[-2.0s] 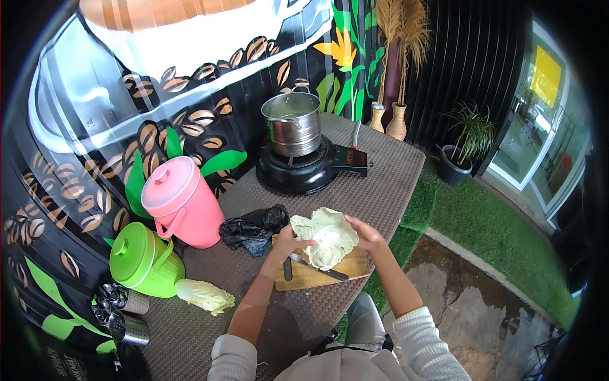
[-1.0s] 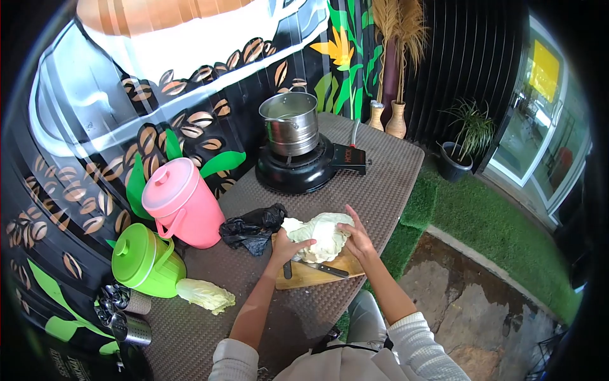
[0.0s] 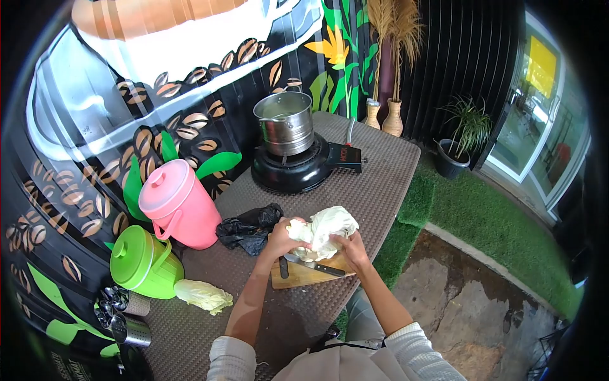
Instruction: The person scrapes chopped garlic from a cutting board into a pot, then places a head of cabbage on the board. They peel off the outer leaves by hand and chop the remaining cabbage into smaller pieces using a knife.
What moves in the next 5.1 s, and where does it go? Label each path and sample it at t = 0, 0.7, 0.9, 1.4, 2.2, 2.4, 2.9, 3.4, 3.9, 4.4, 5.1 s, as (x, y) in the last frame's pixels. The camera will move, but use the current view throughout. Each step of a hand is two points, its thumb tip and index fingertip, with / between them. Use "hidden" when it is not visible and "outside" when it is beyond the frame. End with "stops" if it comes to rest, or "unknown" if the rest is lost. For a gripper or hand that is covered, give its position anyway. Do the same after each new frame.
large cabbage leaf: (331, 225) (332, 221) (330, 222) (328, 223) (326, 224) (325, 224) (327, 223) (321, 215) (327, 213) (326, 208) (319, 212)
left hand: (309, 247)/(304, 226) (311, 247)/(303, 225) (309, 246)/(302, 228) (313, 252)/(306, 229) (308, 249)/(295, 234) (308, 249)/(298, 236) (310, 242)/(300, 227) (305, 234)/(295, 220) (310, 230)/(301, 220) (312, 228)/(304, 222) (313, 238)/(303, 221)
right hand: (333, 236)/(334, 221) (326, 242)/(332, 222) (327, 245)/(332, 224) (327, 248)/(331, 222) (323, 252)/(330, 225) (323, 252)/(330, 224) (316, 250)/(332, 224) (315, 237)/(324, 230) (317, 232)/(325, 223) (320, 227)/(328, 214) (318, 232)/(322, 223)

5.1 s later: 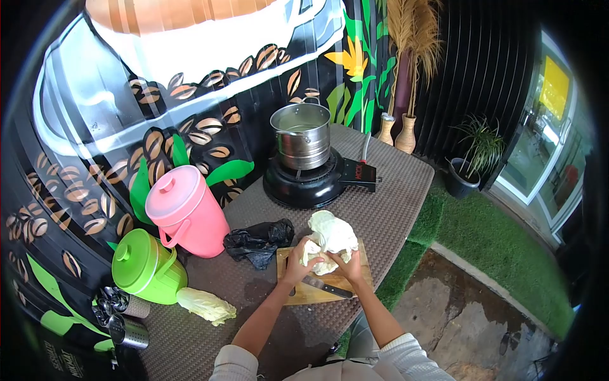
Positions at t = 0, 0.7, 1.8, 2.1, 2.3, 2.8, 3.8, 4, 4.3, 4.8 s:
large cabbage leaf: (332, 233) (324, 236) (332, 228) (327, 231) (321, 232) (320, 231) (346, 230) (361, 235) (351, 239) (351, 243)
left hand: (325, 259)/(315, 242) (317, 262)/(304, 247) (327, 254)/(309, 232) (324, 252)/(298, 234) (325, 261)/(306, 237) (323, 260)/(298, 233) (336, 254)/(309, 232) (323, 258)/(298, 239) (326, 257)/(314, 242) (332, 260)/(323, 241)
right hand: (329, 254)/(335, 244) (327, 259)/(328, 251) (329, 247)/(332, 234) (327, 250)/(329, 239) (318, 252)/(323, 241) (314, 254)/(318, 237) (330, 241)/(334, 242) (347, 235)/(350, 234) (340, 247)/(347, 237) (340, 244)/(341, 241)

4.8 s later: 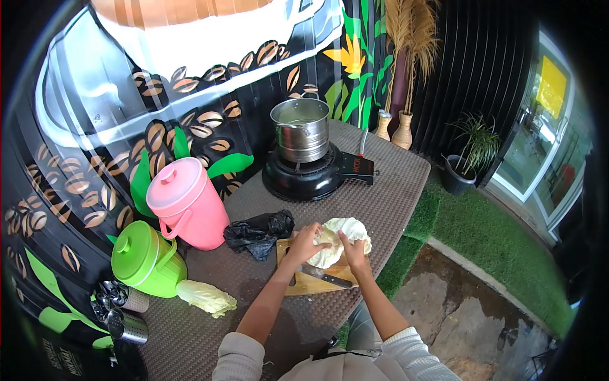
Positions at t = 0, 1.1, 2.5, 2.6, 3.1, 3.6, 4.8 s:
pale green cabbage head: (324, 250) (262, 264) stops
large cabbage leaf: (350, 232) (286, 251) (318, 249) (317, 246) (319, 238) (322, 255) (319, 255)
black-handled knife: (325, 276) (325, 276) (325, 276) (325, 276) (338, 277) (369, 270) (332, 265)
left hand: (332, 249)/(323, 231) (254, 271)/(257, 264) (328, 275)/(325, 259) (328, 269)/(324, 259) (318, 260)/(319, 259) (330, 273)/(327, 262) (327, 273)/(325, 268)
right hand: (339, 233)/(341, 230) (284, 261)/(285, 256) (338, 264)/(343, 254) (345, 266)/(353, 256) (344, 284)/(345, 274) (369, 283)/(370, 290) (344, 285)/(346, 277)

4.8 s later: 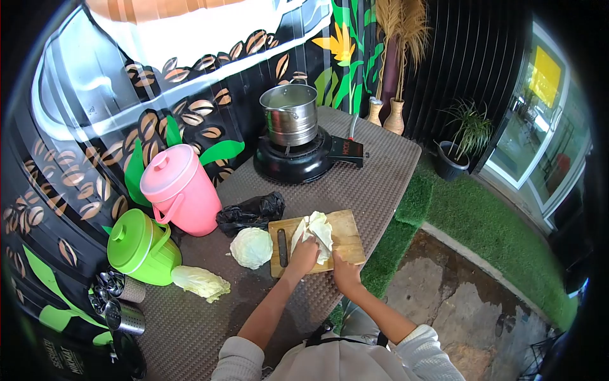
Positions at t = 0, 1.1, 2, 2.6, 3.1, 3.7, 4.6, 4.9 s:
large cabbage leaf: (310, 235) (304, 235) (287, 236) (265, 221) (272, 225) stops
small piece of cabbage leaf: hidden (322, 227) (322, 227) (322, 227) (324, 224) (323, 238) (320, 243) (321, 243)
black-handled knife: (322, 243) (322, 240) (330, 227) (342, 232) (349, 242) (337, 239) (333, 244) (335, 244)
left hand: (319, 252)/(316, 248) (315, 252)/(317, 241) (291, 246)/(294, 236) (286, 244)/(278, 223) (327, 245)/(329, 230) (318, 241)/(325, 234) (330, 245)/(328, 241) (330, 243)/(328, 238)
right hand: (336, 265)/(338, 256) (338, 264)/(337, 254) (331, 245)/(338, 243) (349, 247)/(355, 245) (357, 258)/(361, 256) (344, 253)/(350, 252) (339, 260)/(346, 260) (341, 257)/(346, 258)

